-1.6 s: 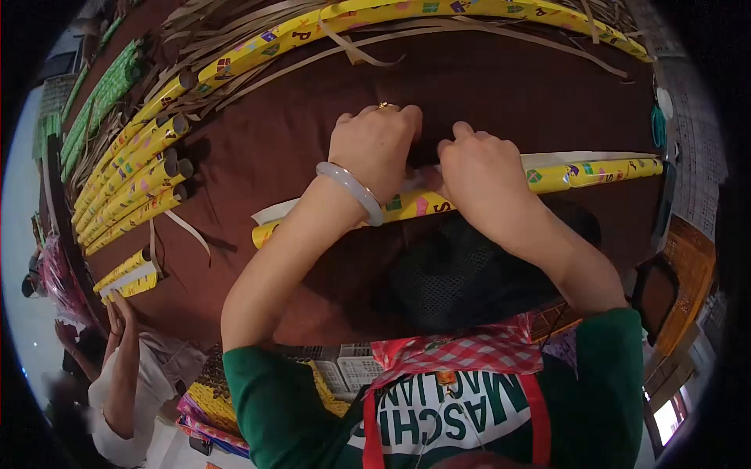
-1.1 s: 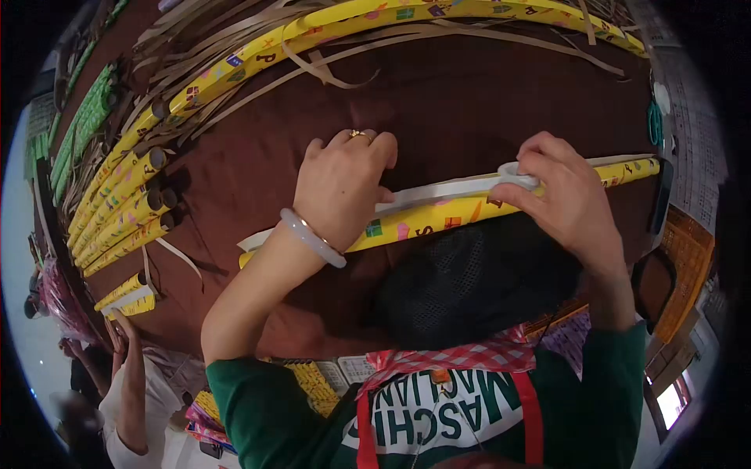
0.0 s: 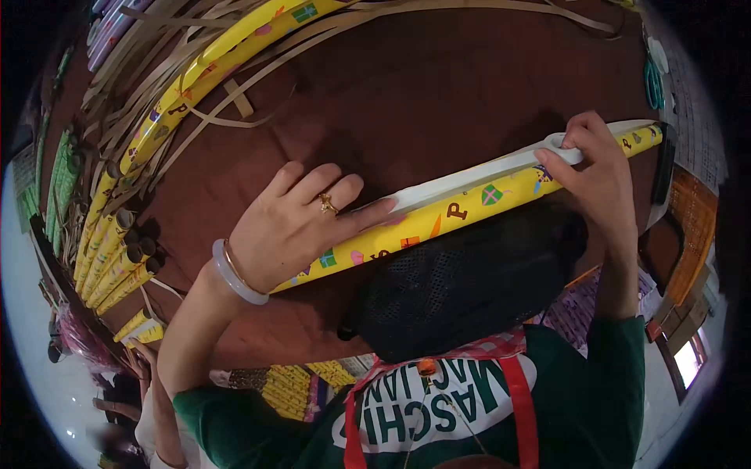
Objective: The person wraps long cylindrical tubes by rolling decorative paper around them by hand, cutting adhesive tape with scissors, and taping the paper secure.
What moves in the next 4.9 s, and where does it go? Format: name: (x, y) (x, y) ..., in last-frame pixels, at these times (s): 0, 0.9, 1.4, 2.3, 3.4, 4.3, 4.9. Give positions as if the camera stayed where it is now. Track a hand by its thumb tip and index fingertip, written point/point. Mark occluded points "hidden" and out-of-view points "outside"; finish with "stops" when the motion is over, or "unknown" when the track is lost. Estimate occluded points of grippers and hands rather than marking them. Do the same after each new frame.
yellow patterned paper-wrapped tube: (460, 210) (466, 205) (481, 197) (498, 192) (536, 186) (545, 184) (546, 184)
small white tape roll: (563, 148) (561, 149) (556, 150) (550, 151) (635, 141) (635, 132) (633, 134)
left hand: (336, 221)/(392, 206) (348, 223)/(393, 204) (364, 222)/(406, 208) (434, 192)/(464, 185) (473, 171)/(499, 164) (474, 180)/(505, 165) (470, 183)/(493, 166)
right hand: (543, 156)/(566, 156) (540, 152)/(561, 150) (539, 153)/(556, 146) (540, 151)/(557, 140) (628, 149)/(639, 141) (623, 131)/(637, 133) (623, 131)/(632, 128)

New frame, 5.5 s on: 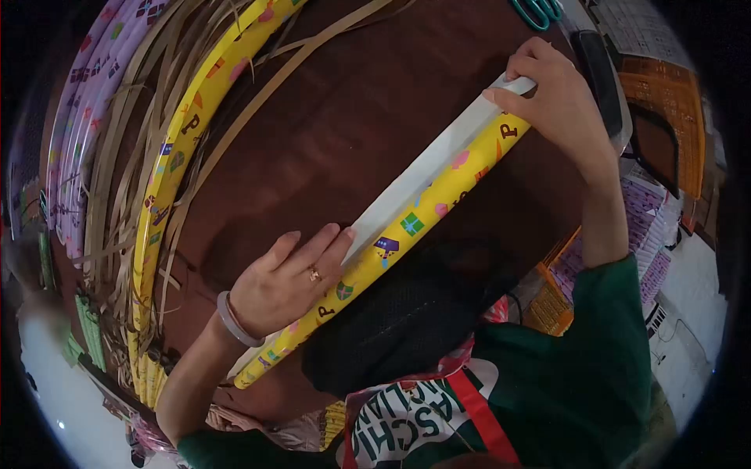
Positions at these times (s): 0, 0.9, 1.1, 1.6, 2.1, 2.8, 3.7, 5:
yellow patterned paper-wrapped tube: (388, 245) (433, 207) (444, 196) (461, 181) (466, 177) (462, 178) (468, 177) (473, 169)
small white tape roll: (516, 84) (524, 85) (530, 81) (583, 51) (579, 45) (570, 43) (568, 50) (610, 56)
teal-handled scissors: (536, 11) (536, 11) (536, 11) (536, 11) (536, 11) (536, 11) (536, 11) outside
left hand: (322, 273)/(335, 251) (440, 137)/(477, 122) (444, 137)/(475, 125) (453, 130)/(481, 118) (454, 136)/(487, 119) (451, 134)/(481, 118) (474, 116)/(509, 96) (506, 80)/(521, 77)
right hand: (496, 92)/(514, 77) (495, 94)/(503, 75) (501, 96)/(512, 77) (556, 63)/(564, 53) (549, 58)/(562, 47) (541, 57)/(554, 44) (536, 67)/(548, 49) (540, 3)/(554, 3)

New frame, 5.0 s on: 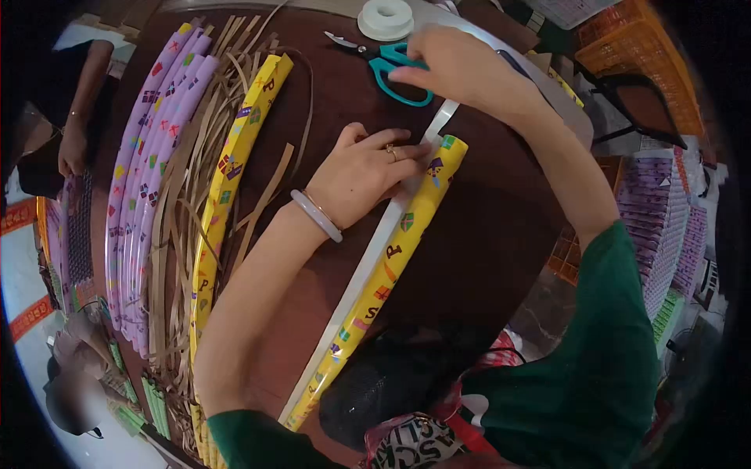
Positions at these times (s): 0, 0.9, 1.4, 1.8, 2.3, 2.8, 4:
yellow patterned paper-wrapped tube: (383, 276) (378, 289) (380, 287) (379, 287) (380, 286) (376, 286) (342, 332)
teal-handled scissors: (388, 63) (530, 144) (506, 128) (497, 128) (494, 134) (470, 111) (471, 117)
left hand: (398, 182)/(410, 172) (401, 199)/(422, 165) (410, 185)/(421, 169) (405, 192)/(421, 163) (411, 185)/(420, 167) (398, 198)/(427, 158) (293, 390)/(277, 379)
right hand: (405, 78)/(425, 61) (533, 170)/(560, 136) (511, 151)/(536, 120) (503, 149)/(523, 118) (501, 151)/(519, 123) (479, 130)/(494, 102) (431, 126)/(428, 118)

